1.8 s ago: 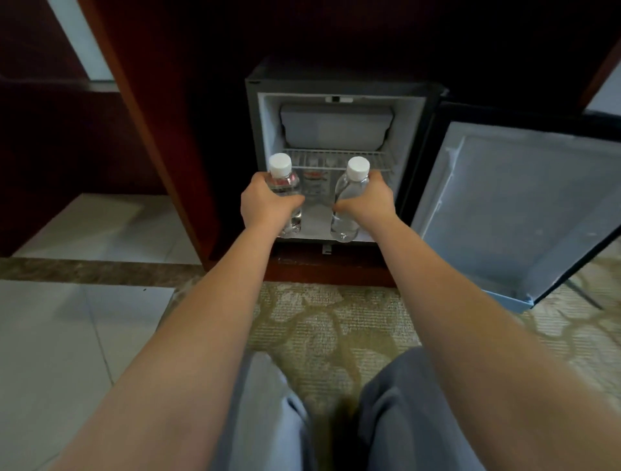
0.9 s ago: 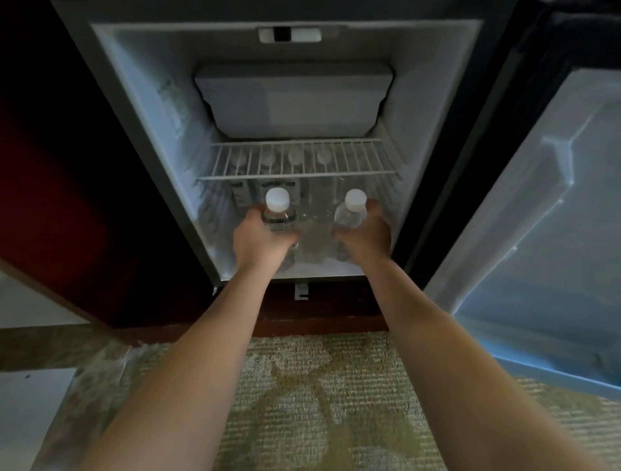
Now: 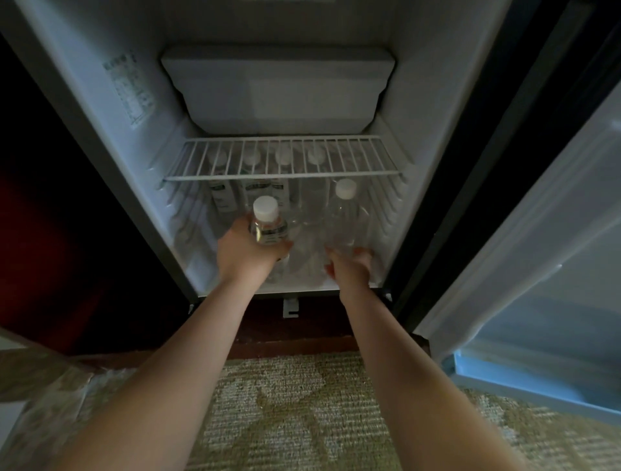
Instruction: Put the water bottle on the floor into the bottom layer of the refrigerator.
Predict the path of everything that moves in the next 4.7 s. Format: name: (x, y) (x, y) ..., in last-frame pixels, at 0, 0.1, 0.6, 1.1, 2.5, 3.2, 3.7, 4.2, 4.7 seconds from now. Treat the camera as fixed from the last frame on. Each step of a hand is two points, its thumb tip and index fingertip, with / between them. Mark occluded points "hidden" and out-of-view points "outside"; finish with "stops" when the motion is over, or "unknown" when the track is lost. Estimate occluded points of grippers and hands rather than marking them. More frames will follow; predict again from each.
clear water bottle with white cap: (344, 219) (345, 218) (349, 187) stops
clear water bottle with white cap: (270, 238) (270, 236) (269, 229) (264, 232) (213, 218) (216, 210) (203, 220) stops
left hand: (291, 239)/(262, 220) (290, 239)/(262, 218) (288, 232)/(258, 215) (284, 237)/(259, 223) (178, 246)/(159, 270) (184, 246)/(159, 263) (180, 262)/(163, 281) (131, 298)/(98, 329) outside
right hand: (324, 244)/(348, 247) (324, 237)/(348, 241) (332, 204)/(343, 217) (328, 223)/(330, 220) (207, 245)/(235, 227) (228, 218)/(233, 226) (226, 244)/(225, 256) (188, 280)/(205, 276) unknown

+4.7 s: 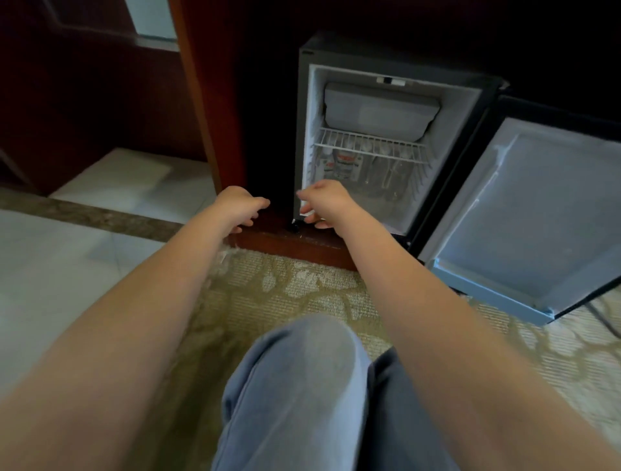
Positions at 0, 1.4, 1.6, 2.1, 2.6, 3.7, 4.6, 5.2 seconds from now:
clear water bottle with white cap: hidden outside outside outside outside outside outside (57, 341)
left hand: (269, 197)/(260, 203) outside outside outside outside outside outside (45, 381)/(12, 381)
right hand: (300, 190)/(302, 194) outside outside outside outside/(17, 460) outside outside (40, 357)/(91, 292)

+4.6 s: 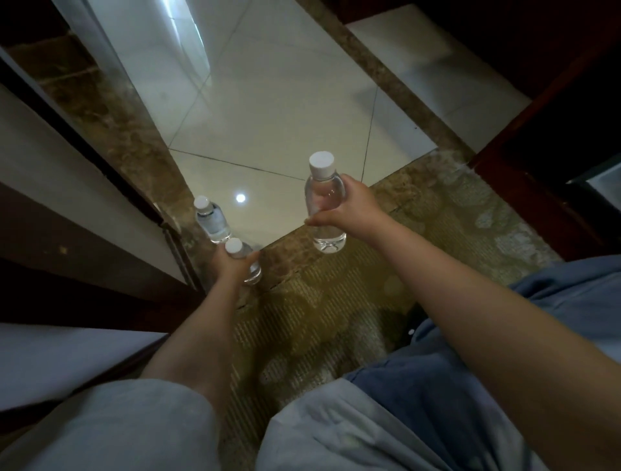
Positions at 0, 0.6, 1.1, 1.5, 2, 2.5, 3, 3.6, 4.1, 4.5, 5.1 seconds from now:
clear water bottle with white cap: (326, 204) (510, 144) outside outside outside outside outside outside outside outside outside
clear water bottle with white cap: (244, 261) (387, 177) outside outside outside outside outside outside outside outside outside
left hand: (259, 252)/(235, 245) (394, 170)/(368, 155) outside/(613, 83) outside outside outside outside outside outside outside outside
right hand: (302, 220)/(320, 184) (463, 148)/(502, 122) outside outside outside outside outside outside outside outside outside

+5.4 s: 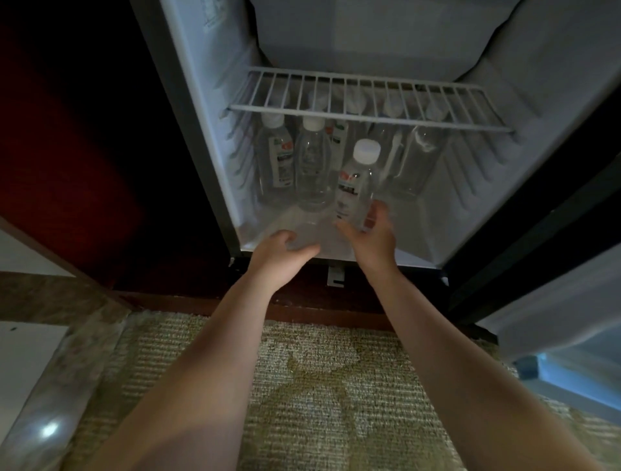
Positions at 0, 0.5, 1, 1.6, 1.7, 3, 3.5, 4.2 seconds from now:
clear water bottle with white cap: (355, 188) (349, 167) (346, 167) (346, 167) (346, 167) hidden hidden hidden
left hand: (321, 238)/(298, 228) (320, 251)/(298, 238) (318, 247)/(297, 236) (296, 243)/(283, 240) (288, 250)/(272, 249) unknown
right hand: (335, 217)/(358, 201) (335, 184)/(357, 177) (332, 197)/(351, 190) (310, 261)/(318, 263) (309, 266)/(322, 268) unknown

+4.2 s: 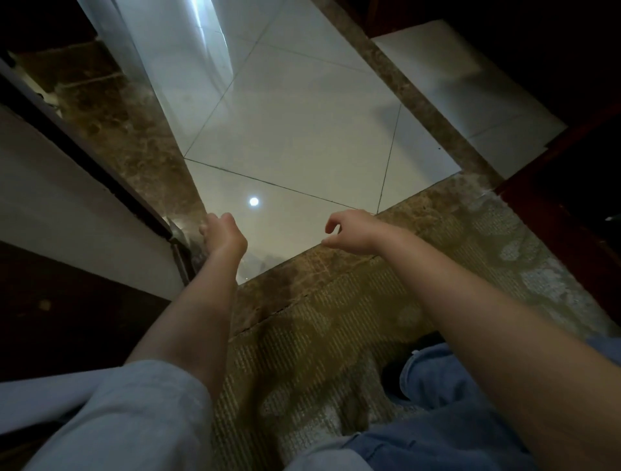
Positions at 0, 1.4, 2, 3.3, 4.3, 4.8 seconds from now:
left hand: (229, 232)/(226, 226) outside outside outside outside outside
right hand: (321, 238)/(326, 229) outside unknown

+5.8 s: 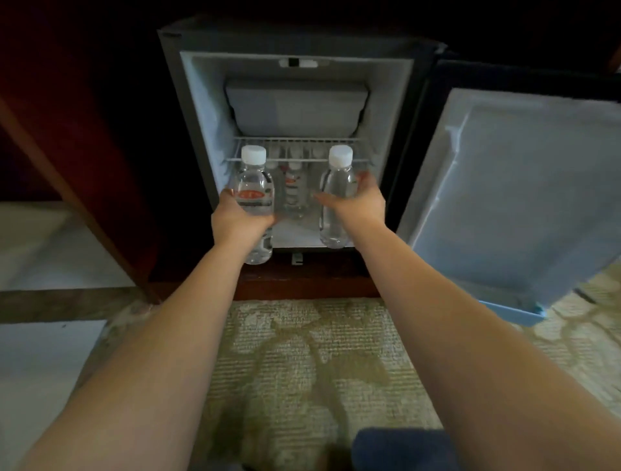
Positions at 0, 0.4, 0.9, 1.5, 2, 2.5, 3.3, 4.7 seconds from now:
clear water bottle with white cap: (254, 205) (259, 204) (268, 202) (269, 203) (269, 203) (303, 199) (344, 199) (342, 187)
clear water bottle with white cap: (337, 197) (324, 202) (321, 195) (317, 189) stops
left hand: (284, 206)/(248, 190) (279, 211)/(255, 199) (284, 210)/(260, 202) (287, 214)/(261, 203) (284, 209)/(265, 201) (316, 202)/(299, 204) (302, 231)/(290, 232) (308, 233)/(293, 240)
right hand: (315, 188)/(357, 171) (313, 203)/(336, 191) (312, 200)/(332, 192) (311, 211)/(326, 206) (310, 227)/(316, 215) (290, 234)/(309, 213) (328, 219)/(348, 211) (334, 218)/(336, 224)

